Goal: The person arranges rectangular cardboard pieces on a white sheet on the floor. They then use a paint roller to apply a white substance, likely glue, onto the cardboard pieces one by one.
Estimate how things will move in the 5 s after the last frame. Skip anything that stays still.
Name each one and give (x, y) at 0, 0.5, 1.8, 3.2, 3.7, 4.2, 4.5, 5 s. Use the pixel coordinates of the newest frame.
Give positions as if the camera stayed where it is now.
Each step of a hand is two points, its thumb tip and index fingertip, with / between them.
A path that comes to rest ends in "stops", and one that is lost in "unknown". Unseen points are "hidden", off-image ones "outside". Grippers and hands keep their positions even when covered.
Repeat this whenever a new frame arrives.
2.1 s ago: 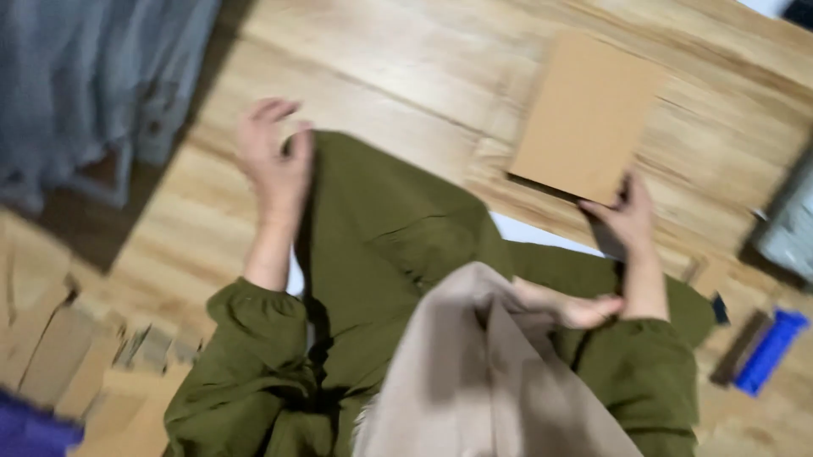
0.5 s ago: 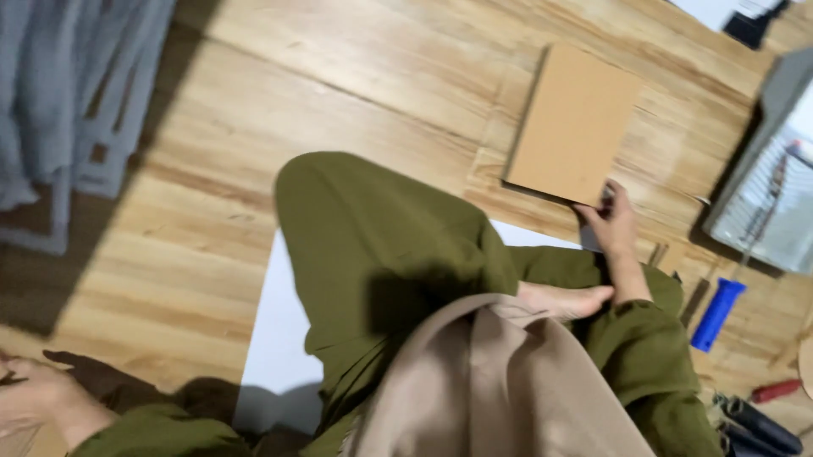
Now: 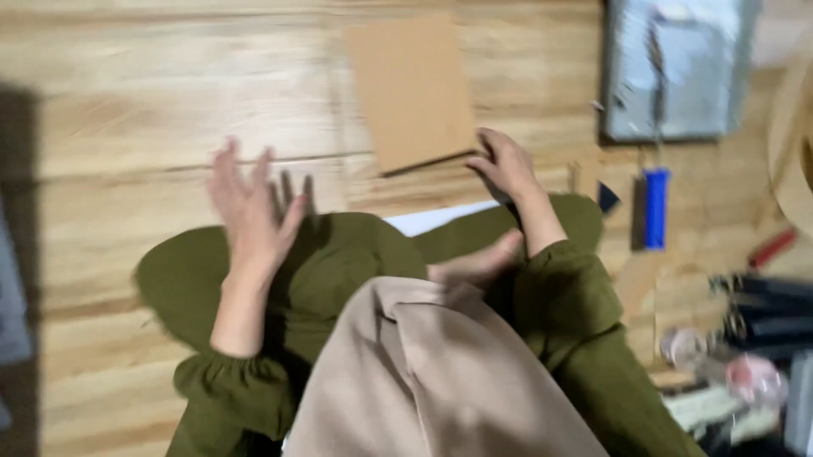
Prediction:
bundle of cardboard strips: hidden (591, 181) (467, 116) (281, 112) (340, 104) (323, 109) (344, 108) (336, 107)
cardboard strip: hidden hidden hidden hidden (370, 95) (405, 79) stops
left hand: (297, 199)/(264, 158) (377, 193)/(361, 151) (434, 148)/(446, 133) (285, 116)/(273, 109) (343, 114)/(331, 99) (326, 113)/(313, 104) (344, 116)/(331, 99) (337, 118)/(333, 101)
right hand: (471, 159)/(484, 130) (631, 273)/(632, 268) (475, 172)/(501, 137) (392, 106)/(398, 99) (372, 116)/(380, 115) (413, 91)/(419, 75) (396, 97)/(404, 83) (446, 76)/(447, 72)

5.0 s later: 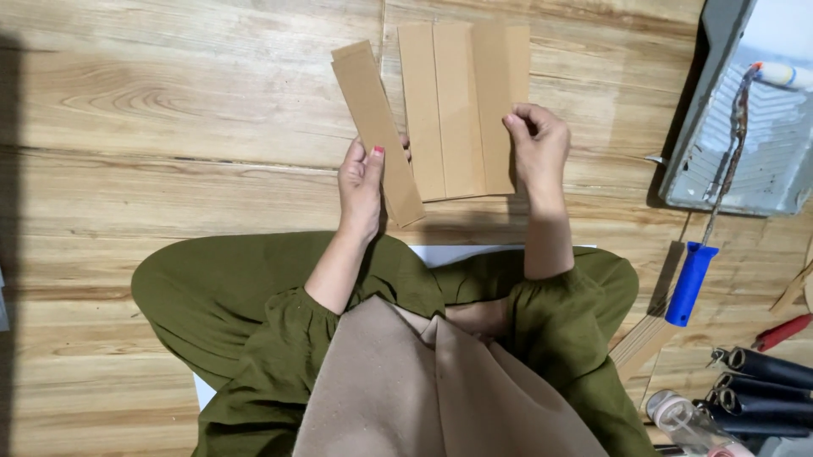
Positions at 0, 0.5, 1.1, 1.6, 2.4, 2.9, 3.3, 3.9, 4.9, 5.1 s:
bundle of cardboard strips: (377, 133) (370, 139) (375, 142) (401, 124) (402, 187) (382, 188) (285, 127) (278, 128) stops
cardboard strip: hidden hidden hidden hidden (436, 222) (450, 196) (519, 117) (513, 113) (519, 121) (519, 121)
left hand: (376, 146)/(374, 124) (356, 145)/(361, 126) (368, 148)/(362, 131) (404, 135)/(403, 121) (430, 203)/(426, 184) (386, 183)/(385, 182) (288, 134)/(276, 121) (355, 123)/(338, 91) (403, 289)/(385, 284) (392, 274)/(384, 266)
right hand: (507, 115)/(509, 110) (489, 122)/(509, 112) (478, 134)/(501, 113) (483, 137)/(483, 139) (422, 231)/(439, 200) (466, 197)/(459, 207) (535, 116)/(535, 107) (531, 128)/(533, 113) (686, 227)/(705, 225) (707, 235)/(722, 230)

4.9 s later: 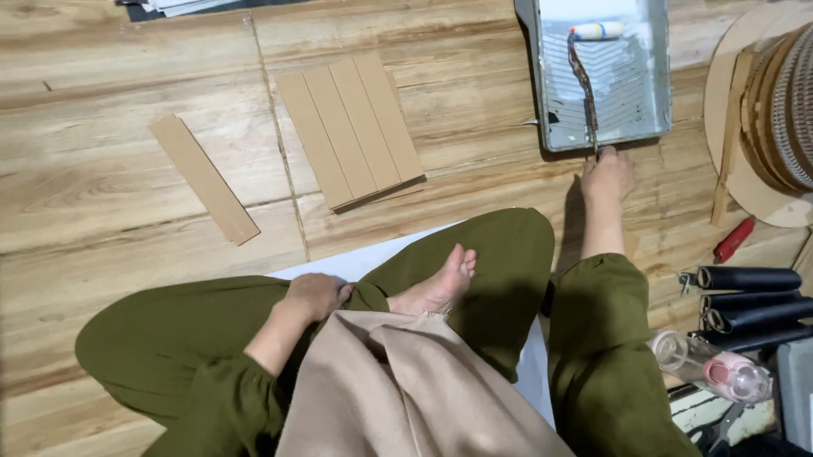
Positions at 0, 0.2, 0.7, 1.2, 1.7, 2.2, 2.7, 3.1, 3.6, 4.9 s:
paint roller with blue handle: (593, 133) (593, 133) (581, 139) (589, 87) (586, 114) (475, 190) (404, 154) (459, 205) (427, 202) (411, 223)
left hand: (351, 286)/(339, 291) (346, 283)/(339, 279) (352, 289)/(342, 283) (364, 289)/(349, 290) (366, 283)/(350, 285) (351, 215)/(323, 186) (370, 209)/(344, 188) (365, 207)/(346, 192) (365, 207)/(347, 190) (324, 199)/(330, 184)
right hand: (587, 164)/(601, 157) (600, 163)/(610, 154) (584, 157)/(608, 136) (587, 130)/(591, 100) (586, 160)/(589, 131) (521, 254)/(494, 213) (434, 211)/(414, 176) (495, 262)/(473, 226) (462, 245)/(436, 213) (461, 275)/(429, 242)

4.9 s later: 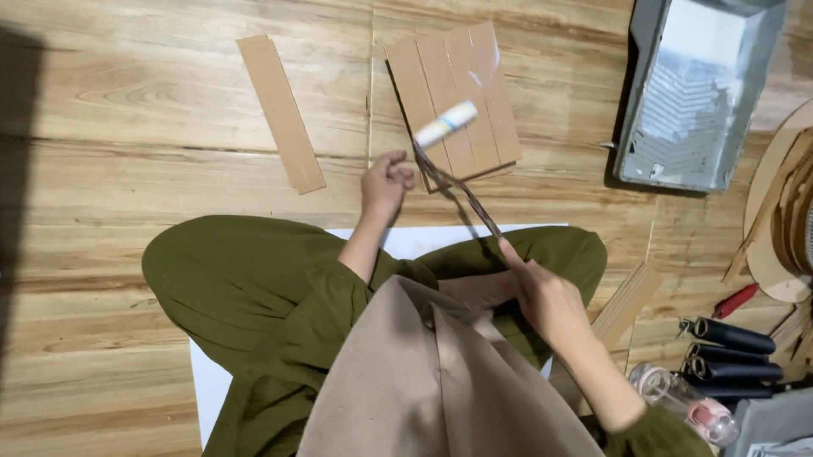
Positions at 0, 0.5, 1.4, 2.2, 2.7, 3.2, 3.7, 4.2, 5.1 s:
paint roller with blue handle: (486, 220) (490, 256) (533, 212) (560, 199) (540, 203) stops
cardboard strip: (418, 113) (418, 113) (418, 113) (418, 113) (428, 113) (440, 110) (447, 113) (444, 108) (433, 111)
left hand: (398, 170)/(406, 156) (383, 149)/(388, 131) (412, 148)/(401, 126) (411, 148)/(401, 121) (429, 150)/(408, 122) (416, 145)/(405, 124) (448, 151)/(405, 135) (445, 155)/(400, 125) (430, 159)/(414, 126)
right hand: (528, 284)/(508, 245) (528, 325)/(510, 281) (560, 285)/(547, 241) (581, 275)/(570, 233) (562, 268)/(551, 229) (562, 266)/(551, 227) (558, 267)/(548, 229) stops

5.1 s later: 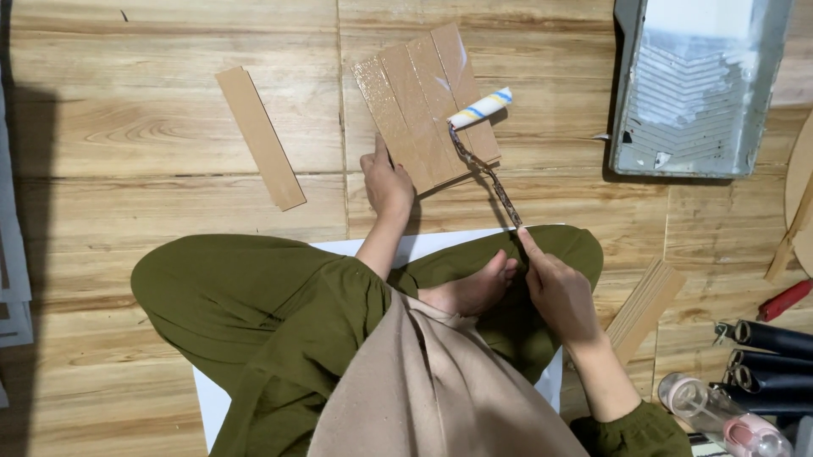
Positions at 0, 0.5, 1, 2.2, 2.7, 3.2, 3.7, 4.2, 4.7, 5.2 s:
cardboard strip: (393, 124) (395, 125) (423, 137) (393, 130) stops
left hand: (398, 171)/(381, 140) (398, 168)/(382, 140) (391, 162)/(376, 144) (416, 195)/(410, 204) (418, 195)/(408, 203) (386, 158)/(361, 130) (388, 152)/(378, 134) (387, 146)/(383, 132) (382, 140)/(376, 129) (383, 141)/(375, 130)

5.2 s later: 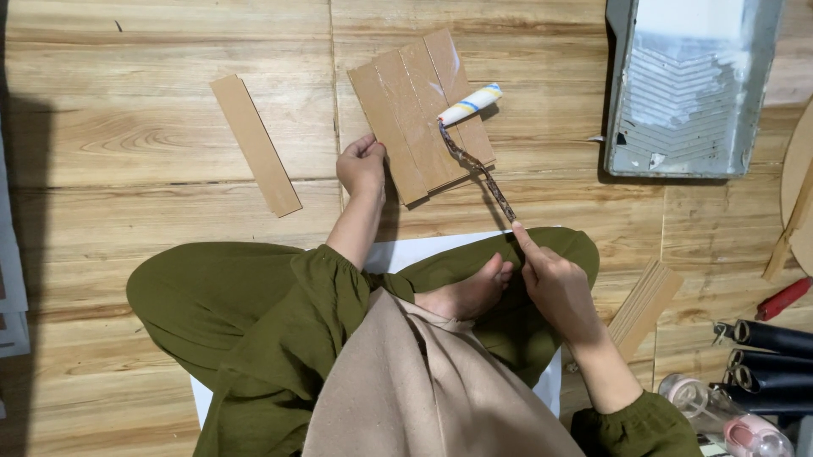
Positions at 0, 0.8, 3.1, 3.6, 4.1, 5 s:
paint roller with blue handle: (503, 201) (505, 199) (670, 124) (688, 217) (554, 207) (434, 227)
cardboard strip: (389, 132) (391, 130) (137, 140) (86, 134) (73, 132) (70, 128)
cardboard strip: (413, 119) (414, 118) (155, 115) (95, 111) (91, 109) (81, 105)
cardboard strip: (436, 107) (438, 105) (176, 93) (104, 86) stops
cardboard strip: (459, 96) (460, 95) (202, 64) (124, 58) (134, 62) (143, 64)
left hand: (379, 149)/(371, 138) (379, 136)/(371, 132) (123, 182)/(118, 177) (98, 147)/(82, 144) (91, 141)/(56, 138) (403, 209)/(399, 202)
right hand: (527, 262)/(509, 230) (530, 259)/(513, 228) (672, 153)/(670, 123) (683, 252)/(689, 214) (581, 287)/(573, 234) (475, 289)/(453, 251)

